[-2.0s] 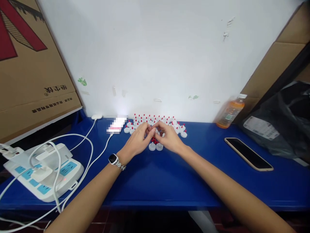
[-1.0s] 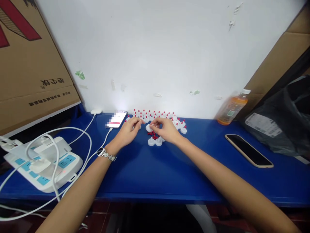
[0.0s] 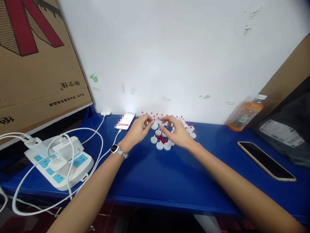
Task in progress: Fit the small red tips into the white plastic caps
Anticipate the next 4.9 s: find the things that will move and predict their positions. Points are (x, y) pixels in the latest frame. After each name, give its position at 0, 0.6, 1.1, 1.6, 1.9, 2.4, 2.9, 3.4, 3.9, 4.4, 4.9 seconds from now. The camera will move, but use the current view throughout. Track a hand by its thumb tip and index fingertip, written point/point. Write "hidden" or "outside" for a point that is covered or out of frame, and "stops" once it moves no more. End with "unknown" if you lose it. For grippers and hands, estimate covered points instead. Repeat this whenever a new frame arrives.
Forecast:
white plastic nozzle cap: (155, 126) (170, 130) (169, 131) (176, 124) (160, 124) (153, 134) (153, 135) (153, 135) (153, 135) hidden hidden
white plastic nozzle cap: hidden hidden hidden hidden hidden hidden hidden hidden (141, 129) (160, 128) (178, 125)
left hand: (154, 122)/(153, 124) (166, 125)/(162, 134) (165, 127)/(163, 134) (147, 111)/(145, 121) (152, 123)/(152, 126) (150, 125)/(149, 124) (157, 125)/(151, 109) (152, 124)/(151, 123) (142, 126)/(141, 124) (158, 125)/(157, 128) (163, 122)/(159, 129)
right hand: (161, 128)/(160, 121) (167, 134)/(168, 126) (167, 134)/(164, 121) (175, 127)/(173, 123) (158, 125)/(156, 124) (152, 133)/(154, 134) (153, 122)/(155, 124) (159, 128)/(161, 129) (151, 124)/(151, 125) (159, 131)/(158, 127) (177, 127)/(176, 121)

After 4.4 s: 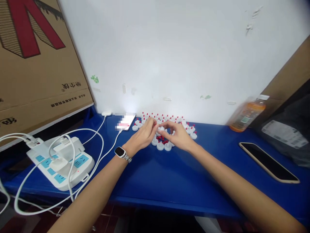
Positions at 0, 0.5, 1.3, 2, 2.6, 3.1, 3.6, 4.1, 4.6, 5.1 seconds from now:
white plastic nozzle cap: (161, 129) (179, 126) (153, 124) hidden hidden hidden hidden hidden hidden hidden
white plastic nozzle cap: hidden hidden hidden hidden (166, 120) (174, 130) (174, 124) (163, 128) hidden hidden
white plastic nozzle cap: hidden hidden hidden hidden hidden hidden hidden hidden (156, 120) (169, 130)
left hand: (158, 125)/(157, 128) (163, 123)/(160, 130) (148, 126)/(147, 131) (154, 128)/(152, 133) (156, 127)/(154, 132) (171, 129)/(168, 133) (166, 130)/(163, 133) (156, 127)/(156, 132) (155, 129)/(154, 133) (167, 130)/(166, 133)
right hand: (160, 131)/(159, 128) (178, 128)/(177, 121) (154, 123)/(152, 124) (169, 124)/(168, 124) (164, 119)/(164, 119) (171, 131)/(168, 127) (172, 123)/(171, 123) (161, 126)/(162, 128) (156, 119)/(157, 119) (169, 132)/(165, 127)

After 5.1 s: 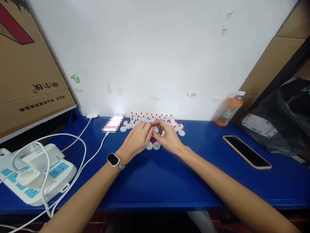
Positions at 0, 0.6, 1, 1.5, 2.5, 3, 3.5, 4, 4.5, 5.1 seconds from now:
white plastic nozzle cap: (156, 130) (160, 126) (147, 121) hidden hidden hidden hidden hidden hidden hidden
white plastic nozzle cap: hidden hidden hidden hidden (160, 125) (158, 126) (152, 128) hidden hidden hidden
white plastic nozzle cap: hidden hidden hidden hidden hidden hidden hidden (157, 120) (158, 131) (170, 121)
left hand: (153, 130)/(153, 133) (151, 132)/(151, 134) (140, 126)/(144, 129) (139, 126)/(143, 129) (146, 120)/(145, 129) (147, 129)/(146, 132) (144, 129)/(143, 134) (149, 131)/(147, 135) (155, 130)/(154, 134) (148, 122)/(145, 130)
right hand: (155, 132)/(152, 127) (159, 125)/(159, 124) (149, 120)/(147, 121) (147, 119)/(149, 118) (160, 127)/(155, 124) (159, 122)/(158, 122) (150, 122)/(151, 124) (158, 118)/(158, 119) (157, 133)/(154, 128) (169, 121)/(167, 118)

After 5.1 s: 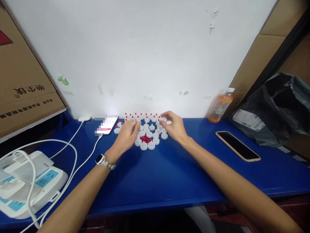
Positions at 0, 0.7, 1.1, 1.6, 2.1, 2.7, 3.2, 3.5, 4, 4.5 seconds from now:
white plastic nozzle cap: (163, 120) (151, 125) hidden hidden hidden hidden hidden hidden hidden hidden
white plastic nozzle cap: hidden hidden (147, 119) (151, 129) (152, 127) (152, 123) (145, 125) hidden hidden hidden
white plastic nozzle cap: hidden hidden hidden hidden hidden hidden hidden (138, 120) (146, 124) (151, 127)
left hand: (140, 122)/(138, 131) (141, 132)/(142, 136) (141, 131)/(140, 137) (146, 129)/(144, 132) (142, 123)/(142, 133) (137, 128)/(140, 130) (135, 129)/(136, 134) (135, 130)/(134, 136) (139, 127)/(139, 129) (146, 126)/(146, 133)
right hand: (162, 120)/(160, 117) (149, 120)/(151, 122) (147, 117)/(148, 117) (149, 132)/(146, 128) (157, 129)/(149, 124) (154, 120)/(154, 120) (143, 121)/(143, 121) (138, 119)/(139, 118) (144, 125)/(143, 124) (151, 129)/(147, 127)

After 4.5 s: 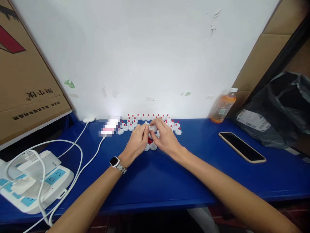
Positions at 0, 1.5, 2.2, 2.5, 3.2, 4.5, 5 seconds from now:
white plastic nozzle cap: (153, 128) (152, 131) (159, 124) (160, 126) hidden hidden hidden
white plastic nozzle cap: hidden hidden hidden hidden hidden (151, 129) (157, 124)
left hand: (148, 127)/(148, 135) (149, 130)/(148, 136) (143, 124)/(140, 132) (147, 133)/(147, 139) (145, 134)/(143, 140) (148, 127)/(148, 135) (149, 133)/(148, 136)
right hand: (153, 130)/(149, 128) (151, 132)/(149, 128) (160, 125)/(158, 123) (160, 123)/(160, 122) (150, 116)/(151, 117) (151, 132)/(145, 128) (155, 124)/(154, 123)

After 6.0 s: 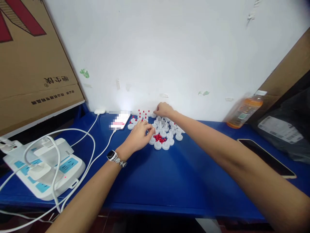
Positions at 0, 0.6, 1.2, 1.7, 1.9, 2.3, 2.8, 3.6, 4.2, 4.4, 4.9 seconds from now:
white plastic nozzle cap: (154, 115) (161, 120) (173, 128) (178, 144) (175, 147) (173, 145) stops
white plastic nozzle cap: hidden hidden hidden hidden hidden hidden (146, 120) (171, 127) (176, 127) (187, 123) hidden
left hand: (155, 129)/(154, 135) (158, 125)/(156, 127) (162, 120)/(160, 132) (162, 132)/(162, 133) (164, 141)/(161, 138) (157, 134)/(154, 135) (144, 131)/(141, 134) (166, 126)/(164, 134) (161, 120)/(159, 130) (163, 124)/(160, 131) (148, 127)/(147, 135)
right hand: (155, 112)/(158, 111) (164, 118)/(161, 117) (176, 129)/(172, 126) (179, 142)/(178, 142) (177, 146)/(175, 146) (176, 137)/(176, 136) (144, 119)/(147, 119) (170, 131)/(165, 127) (175, 130)/(171, 122) (186, 123)/(183, 121) (152, 116)/(151, 117)

